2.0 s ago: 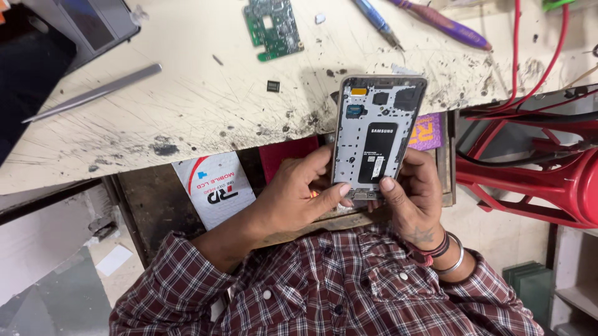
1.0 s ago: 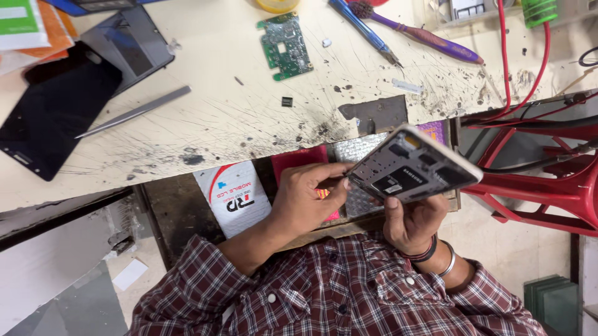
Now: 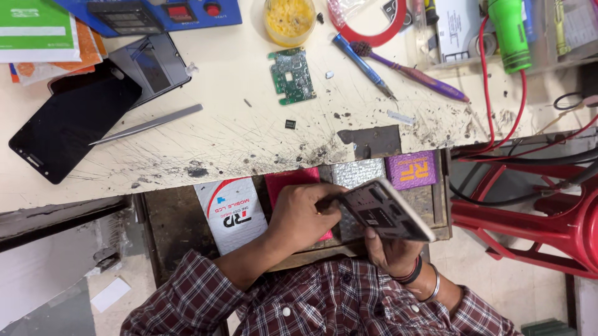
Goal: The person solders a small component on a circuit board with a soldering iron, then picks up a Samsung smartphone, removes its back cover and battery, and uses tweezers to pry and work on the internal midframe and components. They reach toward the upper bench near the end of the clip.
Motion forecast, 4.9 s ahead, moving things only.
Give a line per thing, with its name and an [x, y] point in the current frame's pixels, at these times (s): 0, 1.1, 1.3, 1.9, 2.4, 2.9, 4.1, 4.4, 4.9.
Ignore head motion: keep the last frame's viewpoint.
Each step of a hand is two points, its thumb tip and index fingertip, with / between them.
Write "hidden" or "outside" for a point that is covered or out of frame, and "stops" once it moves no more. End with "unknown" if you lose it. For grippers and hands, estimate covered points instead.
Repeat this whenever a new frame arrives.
Samsung phone with exposed white midframe: [383, 209] [315, 154] [318, 175] [322, 212] [327, 203] [324, 209] [326, 194] [322, 197] [314, 206]
long metal tweezers: [147, 125] [147, 125] [147, 125] [147, 125] [147, 125] [147, 125] [426, 203] [472, 215] [373, 214]
left hand: [335, 208]/[341, 193] [293, 215]/[296, 200] [287, 220]/[289, 213] [292, 197]/[312, 200] [310, 193]/[310, 205] [308, 199]/[319, 181] [296, 185]/[314, 183] [298, 188]/[318, 175] [295, 196]/[313, 178]
right hand: [372, 228]/[385, 207] [351, 186]/[344, 161] [359, 196]/[346, 176] [359, 205]/[344, 191] [374, 77]/[379, 61] [171, 119]/[148, 102] [402, 202]/[405, 194] [423, 212]/[440, 206] [320, 204]/[327, 198]

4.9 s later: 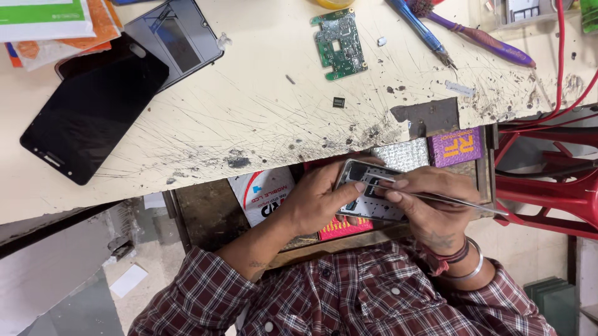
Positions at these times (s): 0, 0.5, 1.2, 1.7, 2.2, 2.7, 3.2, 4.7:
long metal tweezers: [439, 198] [419, 200] [407, 199] [405, 199] [410, 201] [415, 204] [411, 201] [408, 198]
left hand: [362, 184]/[376, 164] [368, 186]/[370, 169] [364, 188]/[362, 170] [364, 186]/[365, 176] [365, 185]/[364, 180] [366, 186]/[361, 183] [366, 185]/[364, 179] [368, 183]/[365, 166]
right hand: [392, 192]/[401, 186] [384, 191]/[390, 188] [371, 190]/[378, 186] [372, 188]/[378, 183] [375, 187]/[384, 185] [382, 190]/[390, 187] [378, 189]/[384, 186] [374, 183]/[379, 183]

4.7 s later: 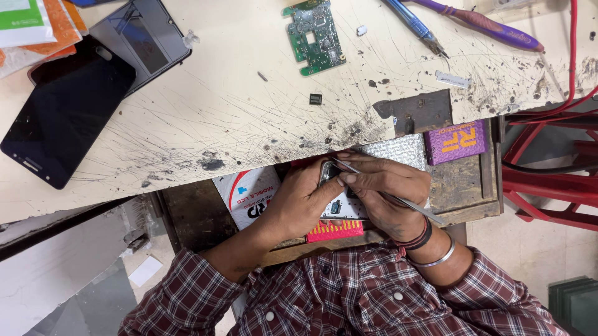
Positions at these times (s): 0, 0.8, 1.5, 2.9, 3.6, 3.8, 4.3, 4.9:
Samsung phone with exposed white midframe: [362, 192] [365, 192] [366, 191] [369, 194] [371, 195] [375, 200] [384, 204] [396, 201]
long metal tweezers: [391, 195] [401, 197] [417, 196] [417, 186] [429, 202] [433, 219] [451, 232] [474, 219]
left hand: [344, 179]/[345, 159] [346, 176]/[345, 171] [348, 176]/[354, 167] [347, 178]/[352, 172] [351, 180]/[360, 170] [357, 190]/[365, 172] [358, 197]/[368, 175] [371, 232]/[385, 181]
right hand: [347, 179]/[352, 179] [360, 183]/[363, 176] [376, 181]/[381, 179] [376, 180]/[380, 178] [390, 185]/[395, 183] [392, 197]/[397, 196] [410, 200]/[415, 200] [431, 189]/[441, 190]

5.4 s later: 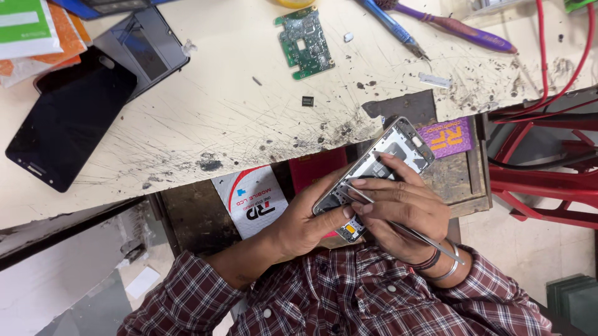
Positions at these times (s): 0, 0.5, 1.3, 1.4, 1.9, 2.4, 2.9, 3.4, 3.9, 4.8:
long metal tweezers: [405, 225] [390, 228] [383, 229] [382, 229] [382, 229] [386, 230] [384, 229] [381, 227] [379, 226] [391, 225]
left hand: [351, 211]/[358, 167] [344, 213]/[353, 168] [339, 211]/[350, 170] [339, 211]/[350, 171] [339, 209]/[349, 170] [340, 208]/[351, 171] [339, 206]/[349, 172] [337, 206]/[347, 170] [337, 204]/[346, 171] [344, 206]/[354, 171]
right hand: [357, 211]/[366, 207] [343, 211]/[354, 208] [336, 215]/[348, 214] [335, 214]/[346, 212] [334, 214]/[345, 212] [337, 214]/[349, 213] [336, 211]/[348, 210] [332, 210]/[344, 206] [332, 206]/[344, 205] [341, 206]/[356, 205]

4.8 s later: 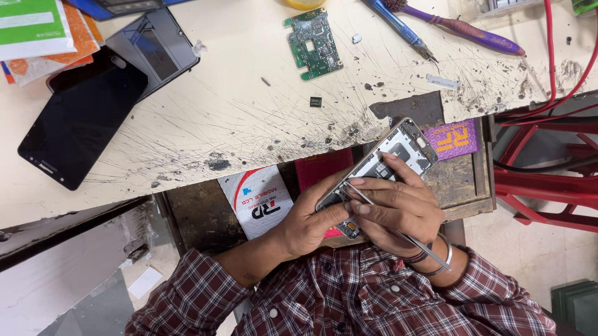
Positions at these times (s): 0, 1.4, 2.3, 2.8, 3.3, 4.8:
long metal tweezers: [397, 228] [396, 231] [411, 225] [398, 232] [399, 233] [403, 234]
right hand: [347, 207]/[362, 207] [346, 206]/[360, 205] [358, 199]/[370, 205] [348, 210]/[362, 211] [349, 207]/[364, 209] [354, 208]/[367, 209]

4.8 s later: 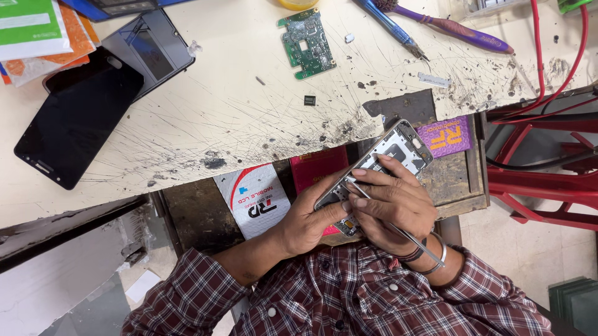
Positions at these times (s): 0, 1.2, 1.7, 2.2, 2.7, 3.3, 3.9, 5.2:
Samsung phone with exposed white midframe: [373, 177] [374, 179] [374, 181] [375, 184] [375, 186] [370, 191] [373, 195] [374, 199]
long metal tweezers: [395, 226] [396, 228] [399, 227] [404, 229] [418, 224] [449, 213] [410, 235] [409, 236]
left hand: [348, 206]/[357, 172] [347, 207]/[357, 175] [349, 209]/[358, 177] [351, 211]/[360, 177] [351, 213]/[360, 177] [347, 214]/[362, 181] [346, 216]/[359, 182] [347, 219]/[359, 190]
right hand: [346, 201]/[360, 201] [345, 206]/[361, 205] [351, 203]/[362, 201] [354, 195]/[366, 197] [373, 195]/[387, 200] [403, 189]/[418, 192] [359, 206]/[373, 212] [360, 206]/[374, 210]

